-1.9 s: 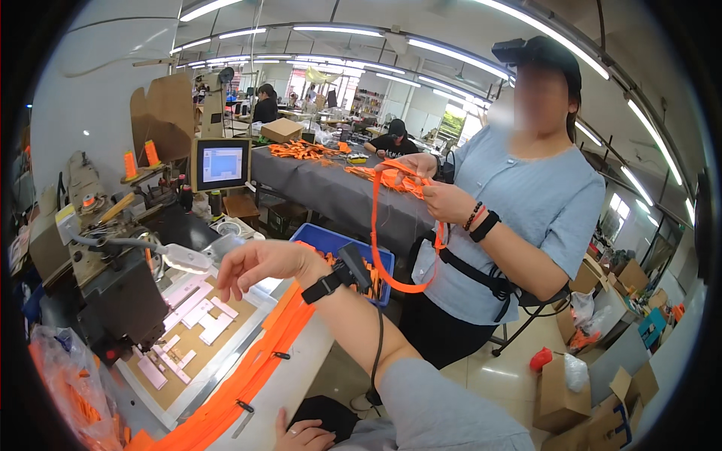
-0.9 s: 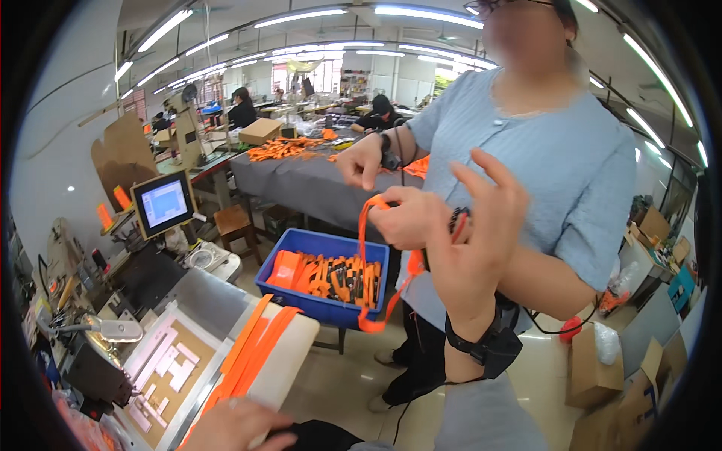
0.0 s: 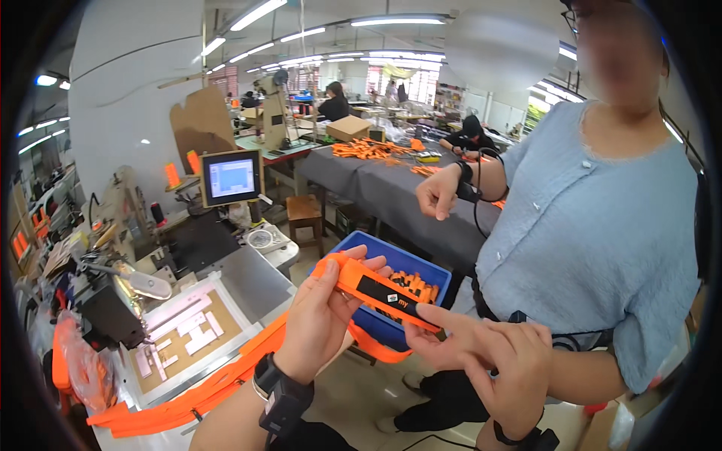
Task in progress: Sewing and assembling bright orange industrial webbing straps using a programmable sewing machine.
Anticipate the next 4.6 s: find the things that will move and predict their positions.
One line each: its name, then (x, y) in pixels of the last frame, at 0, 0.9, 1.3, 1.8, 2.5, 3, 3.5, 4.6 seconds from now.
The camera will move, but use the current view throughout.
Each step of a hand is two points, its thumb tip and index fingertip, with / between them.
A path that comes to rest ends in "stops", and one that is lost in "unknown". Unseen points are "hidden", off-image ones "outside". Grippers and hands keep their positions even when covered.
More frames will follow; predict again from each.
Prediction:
looped orange strap assembly with black label: (378, 293) (225, 335) (234, 345) (233, 359) (265, 348) (241, 368) (257, 371) (259, 422)
left hand: (328, 257)/(361, 249) (284, 312)/(288, 271) (285, 316)/(303, 305) (306, 331)/(313, 320) (296, 322)/(297, 315) (320, 338)/(312, 329) (301, 336)/(295, 330) (240, 410)/(243, 406)
right hand: (465, 362)/(480, 332) (307, 305)/(292, 281) (318, 307)/(299, 291) (327, 317)/(321, 300) (337, 309)/(337, 306) (334, 337)/(331, 325) (322, 381)/(314, 336) (275, 445)/(271, 423)

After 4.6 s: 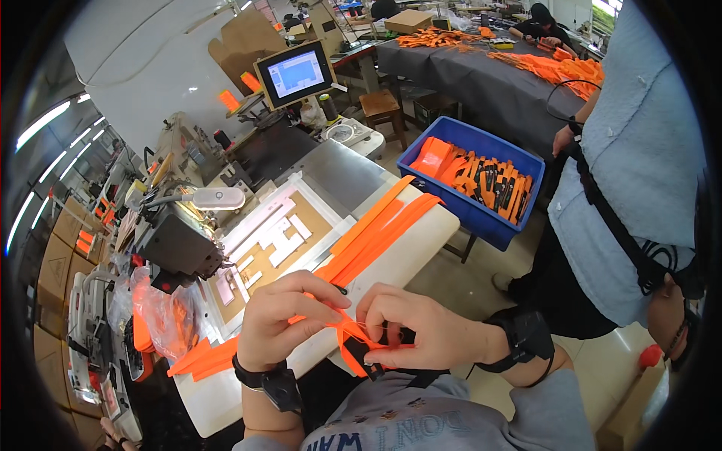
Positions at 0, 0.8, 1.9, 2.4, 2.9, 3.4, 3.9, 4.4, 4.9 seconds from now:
looped orange strap assembly with black label: (355, 338) (384, 300) (397, 287) (367, 266) (379, 264) (415, 256) (413, 264) (425, 260) (437, 229)
left hand: (333, 324)/(337, 319) (347, 286)/(342, 281) (348, 269)/(349, 258) (385, 277)/(345, 256) (358, 272)/(368, 237) (377, 255)/(390, 221) (395, 272)/(394, 261) (386, 255)/(391, 239) (390, 215)/(403, 222)
right hand: (371, 365)/(369, 336) (383, 312)/(375, 283) (400, 282)/(374, 271) (394, 277)/(375, 249) (395, 265)/(383, 246) (413, 241)/(404, 224) (434, 252)/(431, 245) (432, 253)/(441, 233) (445, 219)/(439, 211)

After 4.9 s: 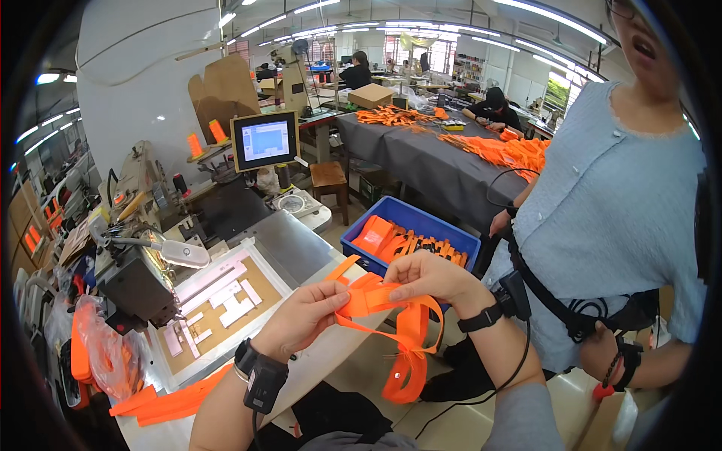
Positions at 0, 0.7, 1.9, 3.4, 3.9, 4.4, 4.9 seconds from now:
looped orange strap assembly with black label: (384, 307) (376, 302) (368, 298) (441, 221) (431, 226) (438, 234) (438, 234)
left hand: (343, 293)/(353, 299) (338, 289)/(345, 295) (322, 313)/(334, 291) (294, 403)/(298, 397) (300, 412)/(302, 401) (205, 429)/(199, 417) (111, 411)/(105, 404)
right hand: (390, 298)/(385, 291) (386, 293)/(373, 283) (413, 249)/(419, 256) (466, 210)/(468, 217) (434, 247)/(434, 245) (376, 428)/(375, 445) outside

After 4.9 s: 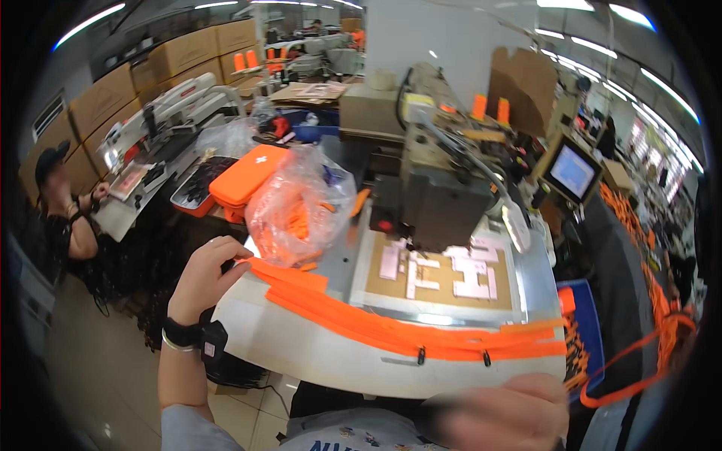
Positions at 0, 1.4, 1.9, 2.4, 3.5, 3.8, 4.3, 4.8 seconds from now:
short orange strap with black label: (532, 327) (522, 321) (521, 302) (534, 274) (509, 275) stops
long orange webbing strip: (395, 331) (395, 331) (395, 331) (395, 331) (412, 329) (390, 325) (496, 293) (480, 308)
left hand: (245, 269)/(244, 258) (296, 296)/(307, 289) (307, 314)/(319, 295) (289, 303)/(296, 285) (348, 313)/(361, 283) (460, 355)/(483, 313) (387, 303)/(399, 291) (382, 308)/(397, 283)
right hand: (465, 427)/outside (551, 338)/(555, 328) (542, 315)/(547, 309) (547, 297)/(553, 293) (508, 312)/(514, 300) (530, 312)/(538, 299) (612, 269)/(608, 269) (573, 291)/(574, 293)

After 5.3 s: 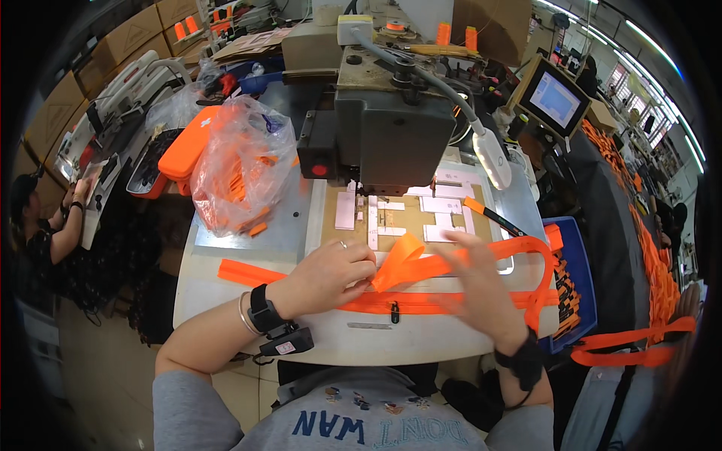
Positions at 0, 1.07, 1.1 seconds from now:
long orange webbing strip: (446, 263) (427, 239) (427, 237)
left hand: (364, 285)/(364, 280) (355, 217)/(354, 209) (350, 213)/(347, 205)
right hand: (432, 293)/(436, 251) (426, 254)/(426, 236) (431, 250)/(432, 229)

